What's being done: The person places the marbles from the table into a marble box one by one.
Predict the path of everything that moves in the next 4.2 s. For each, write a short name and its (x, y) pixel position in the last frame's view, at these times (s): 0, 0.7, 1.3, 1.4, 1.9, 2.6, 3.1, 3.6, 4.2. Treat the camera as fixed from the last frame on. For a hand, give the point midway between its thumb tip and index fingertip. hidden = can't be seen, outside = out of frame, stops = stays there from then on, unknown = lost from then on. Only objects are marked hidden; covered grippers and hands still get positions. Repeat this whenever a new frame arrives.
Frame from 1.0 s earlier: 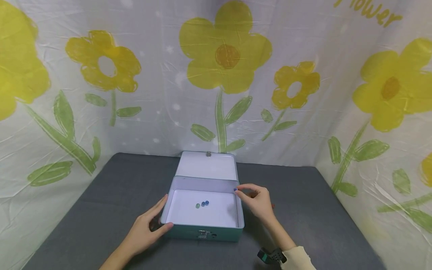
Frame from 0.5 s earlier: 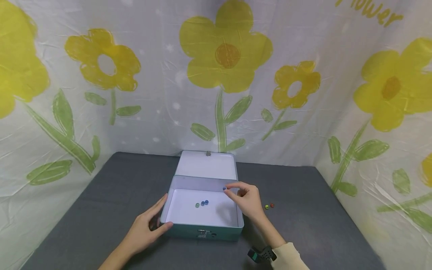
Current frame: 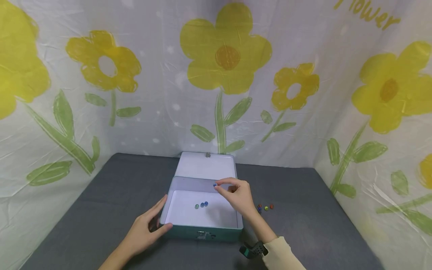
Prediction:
blue glass marble: (215, 185) (209, 181) (204, 186) (204, 186) (207, 199) stops
right hand: (212, 185) (205, 182) (200, 185) (201, 185) (205, 185) (234, 190) (251, 195) (258, 203) (259, 208)

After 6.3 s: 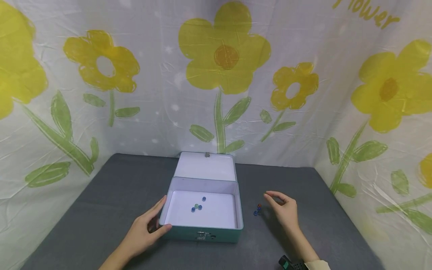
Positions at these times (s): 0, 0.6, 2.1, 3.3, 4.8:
yellow-green glass marble: (265, 194) (251, 186) (218, 179) (206, 198) (206, 198)
right hand: (261, 194) (248, 187) (214, 179) (201, 189) (258, 192)

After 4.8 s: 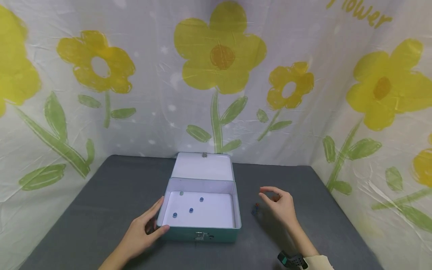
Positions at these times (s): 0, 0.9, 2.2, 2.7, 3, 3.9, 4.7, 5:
red glass marble: (273, 207) (273, 207) (272, 206) (271, 206) (271, 203) (254, 188) (230, 182) (221, 181)
right hand: (256, 192) (269, 207) (268, 205) (267, 205) (267, 202) (251, 188) (228, 182) (220, 181)

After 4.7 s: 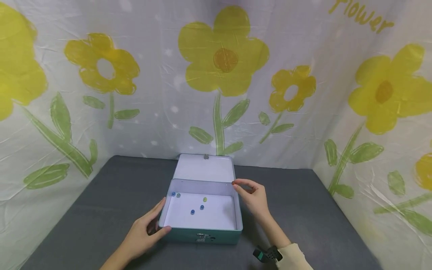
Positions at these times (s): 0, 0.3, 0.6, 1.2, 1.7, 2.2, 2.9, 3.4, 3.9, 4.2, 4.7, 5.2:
red glass marble: (233, 183) (225, 182) (218, 183) (200, 210) stops
right hand: (230, 184) (222, 183) (215, 184) (210, 188) (212, 187) (224, 187) (245, 189) (255, 196) (255, 203) stops

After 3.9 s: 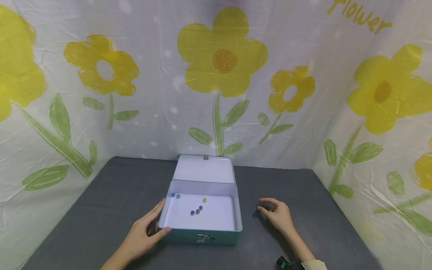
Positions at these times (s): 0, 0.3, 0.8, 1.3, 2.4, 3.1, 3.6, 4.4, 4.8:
red glass marble: (258, 208) (258, 208) (258, 207) (258, 206) (256, 194) (241, 187) (226, 184) (210, 188) (207, 192)
right hand: (254, 204) (254, 205) (255, 206) (253, 207) (252, 193) (237, 187) (223, 185) (207, 188) (203, 193)

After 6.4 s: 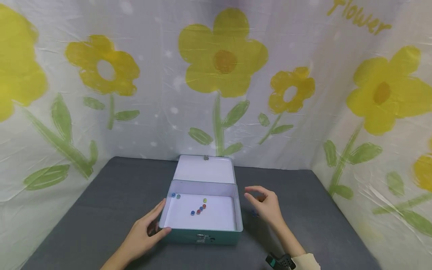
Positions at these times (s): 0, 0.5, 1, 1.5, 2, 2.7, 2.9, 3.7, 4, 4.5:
dark blue glass marble: (258, 215) (258, 215) (258, 215) (258, 215) (260, 213) (263, 206) (264, 203) (250, 191) (242, 189) (229, 186)
right hand: (241, 192) (251, 205) (251, 216) (253, 215) (257, 213) (259, 205) (260, 202) (246, 192) (238, 189) (226, 186)

